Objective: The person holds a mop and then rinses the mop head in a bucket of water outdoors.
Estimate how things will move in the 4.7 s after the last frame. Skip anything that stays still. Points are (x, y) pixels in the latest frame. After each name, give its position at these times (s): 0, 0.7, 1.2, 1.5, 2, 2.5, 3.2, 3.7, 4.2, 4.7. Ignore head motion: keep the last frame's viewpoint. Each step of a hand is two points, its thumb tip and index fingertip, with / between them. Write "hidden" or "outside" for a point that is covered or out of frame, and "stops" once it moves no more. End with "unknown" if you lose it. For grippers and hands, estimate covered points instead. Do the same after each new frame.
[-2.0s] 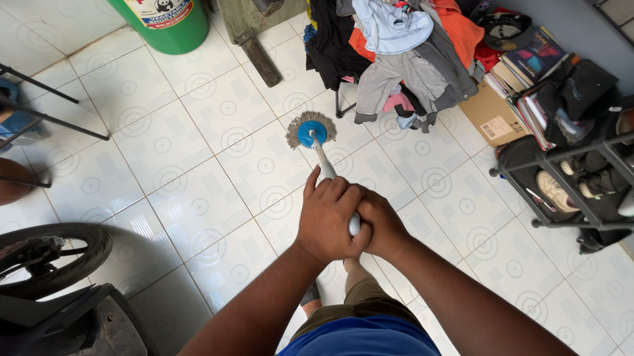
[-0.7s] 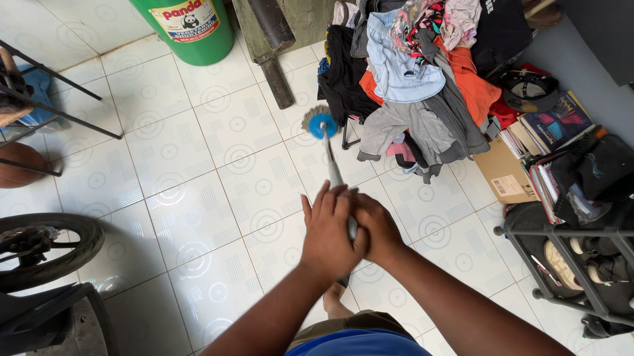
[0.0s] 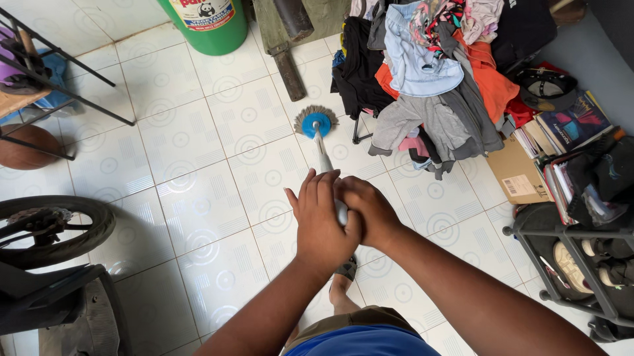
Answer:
mop with round blue head and grey-white handle: (324, 158) (277, 191) (221, 241) (221, 227) (241, 274) (280, 227) (299, 213) (318, 226) (338, 176) (321, 216)
left hand: (350, 215)/(337, 174) (317, 250)/(312, 219) (275, 302)/(265, 269) (264, 288)/(244, 252) (270, 347)/(262, 269) (299, 304)/(300, 255) (310, 281)/(315, 236) (338, 306)/(341, 243) (350, 241)/(346, 198) (335, 293)/(341, 249)
right hand: (332, 218)/(332, 198) (306, 251)/(302, 227) (266, 297)/(262, 277) (255, 275)/(247, 254) (257, 327)/(255, 308) (290, 289)/(291, 273) (299, 264)/(300, 249) (315, 282)/(318, 270) (335, 233)/(336, 213) (311, 270)/(315, 255)

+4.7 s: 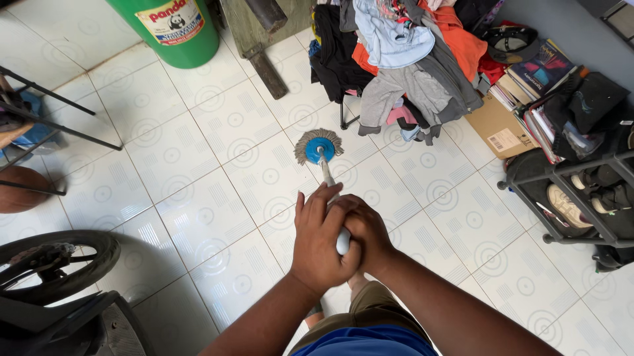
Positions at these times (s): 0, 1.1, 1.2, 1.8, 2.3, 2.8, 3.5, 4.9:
mop with round blue head and grey-white handle: (328, 178) (359, 196) (370, 198) (414, 160) (451, 145) (475, 150) (503, 149) (489, 139)
left hand: (353, 243)/(352, 202) (373, 264)/(380, 225) (387, 266)/(396, 225) (420, 218)/(429, 181) (466, 201)/(473, 165) (494, 214)/(497, 175) (519, 214)/(529, 175) (523, 206)/(544, 167)
right hand: (326, 231)/(327, 217) (351, 251)/(358, 240) (365, 252)/(370, 242) (399, 211)/(402, 203) (434, 196)/(440, 182) (461, 209)/(468, 196) (487, 204)/(498, 191) (477, 205)/(482, 180)

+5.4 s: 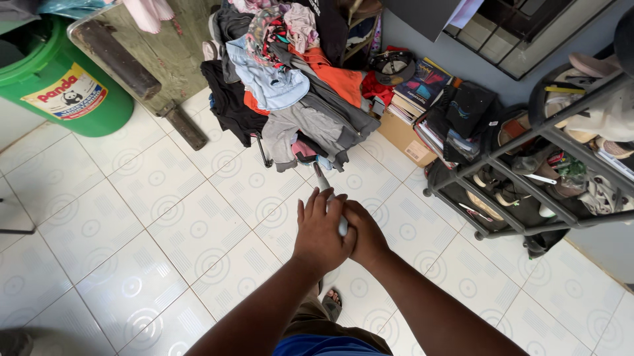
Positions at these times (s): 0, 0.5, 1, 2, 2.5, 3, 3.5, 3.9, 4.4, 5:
mop with round blue head and grey-white handle: (323, 184) (304, 217) (264, 208) (162, 277) (174, 255) (202, 252) (210, 245) (223, 224) (213, 249) (230, 257)
left hand: (349, 228)/(341, 196) (351, 270)/(348, 240) (320, 265)/(316, 232) (206, 349)/(205, 312) (214, 313)/(209, 269) (237, 306)/(237, 271) (234, 302)/(238, 264) (249, 279)/(246, 246) (240, 314)/(240, 273) (260, 318)/(264, 270)
right hand: (329, 226)/(331, 208) (331, 272)/(327, 252) (301, 269)/(300, 243) (206, 338)/(205, 315) (211, 304)/(210, 279) (230, 296)/(233, 276) (234, 292)/(240, 281) (244, 272)/(247, 257) (234, 303)/(236, 287) (248, 309)/(255, 281)

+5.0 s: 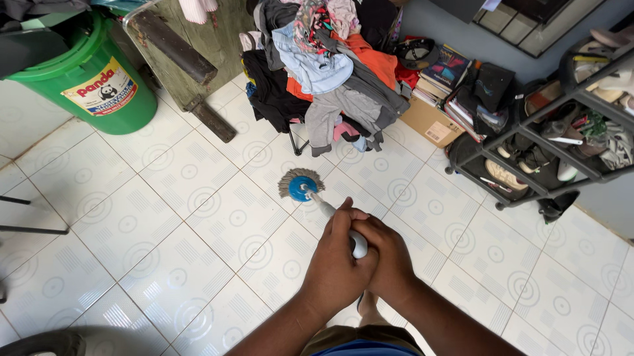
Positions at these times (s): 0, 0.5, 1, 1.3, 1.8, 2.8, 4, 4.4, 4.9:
mop with round blue head and grey-white handle: (325, 208) (328, 196) (343, 198) (344, 184) (355, 176) (358, 182) outside outside outside
left hand: (367, 253)/(361, 215) (353, 247)/(355, 218) (365, 249)/(370, 219) (357, 232)/(353, 199) (375, 224)/(378, 190) (381, 232)/(374, 193) outside outside outside
right hand: (344, 254)/(347, 230) (339, 247)/(339, 230) (346, 248)/(350, 230) (346, 227)/(347, 210) (356, 222)/(362, 210) (362, 226)/(367, 213) outside outside outside

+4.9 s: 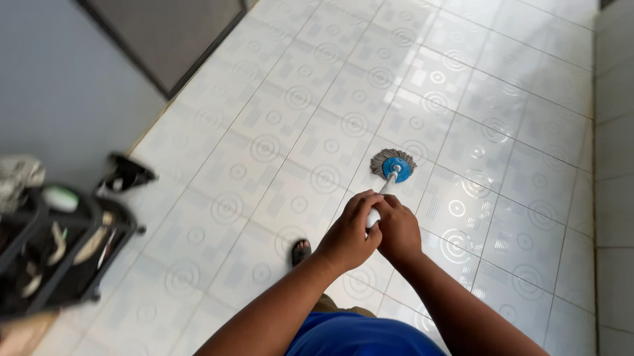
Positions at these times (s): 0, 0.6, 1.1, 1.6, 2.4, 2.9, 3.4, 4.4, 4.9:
mop with round blue head and grey-white handle: (386, 187) (448, 163) (481, 159) (494, 142) (494, 65) (511, 26) (508, 38) (514, 27) outside
left hand: (375, 229)/(376, 199) (388, 186)/(392, 155) (444, 173)/(449, 146) (459, 139)/(473, 117) (491, 46)/(491, 40) (513, 14)/(514, 6) (507, 44)/(498, 48) (517, 0)/outside outside
right hand: (371, 226)/(371, 203) (446, 178)/(459, 176) (478, 170)/(487, 167) (480, 143)/(490, 142) (476, 72)/(486, 67) (493, 41)/(507, 31) (485, 71)/(494, 60) (498, 30)/(507, 22) outside

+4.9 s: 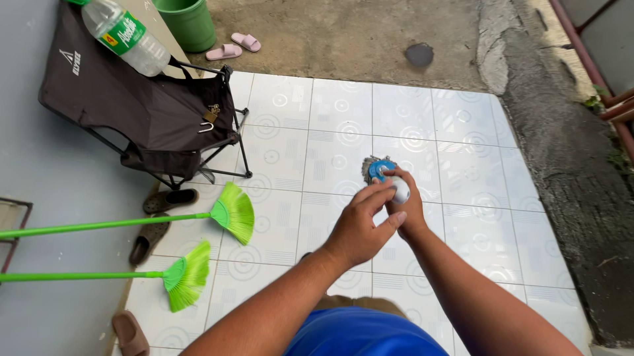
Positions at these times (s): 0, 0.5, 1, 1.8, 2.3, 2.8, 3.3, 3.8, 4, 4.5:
mop with round blue head and grey-white handle: (390, 181) (346, 146) (326, 135) (321, 96) (314, 70) (264, 99) (276, 80) (252, 102) (267, 77) (257, 97)
left hand: (403, 217)/(397, 193) (343, 143)/(343, 123) (259, 152)/(250, 144) (238, 142)/(236, 139) (231, 129)/(230, 127) (234, 124)/(234, 124) (232, 125)/(233, 125) (239, 121)/(239, 123) (236, 116)/(237, 118) (241, 117)/(242, 118)
right hand: (375, 181)/(384, 174) (340, 146)/(340, 141) (319, 142)/(321, 139) (295, 111)/(296, 102) (287, 77)/(287, 66) (288, 118)/(275, 115) (285, 70)/(292, 70) (277, 125)/(266, 120) (274, 77)/(279, 74) (276, 123)/(269, 117)

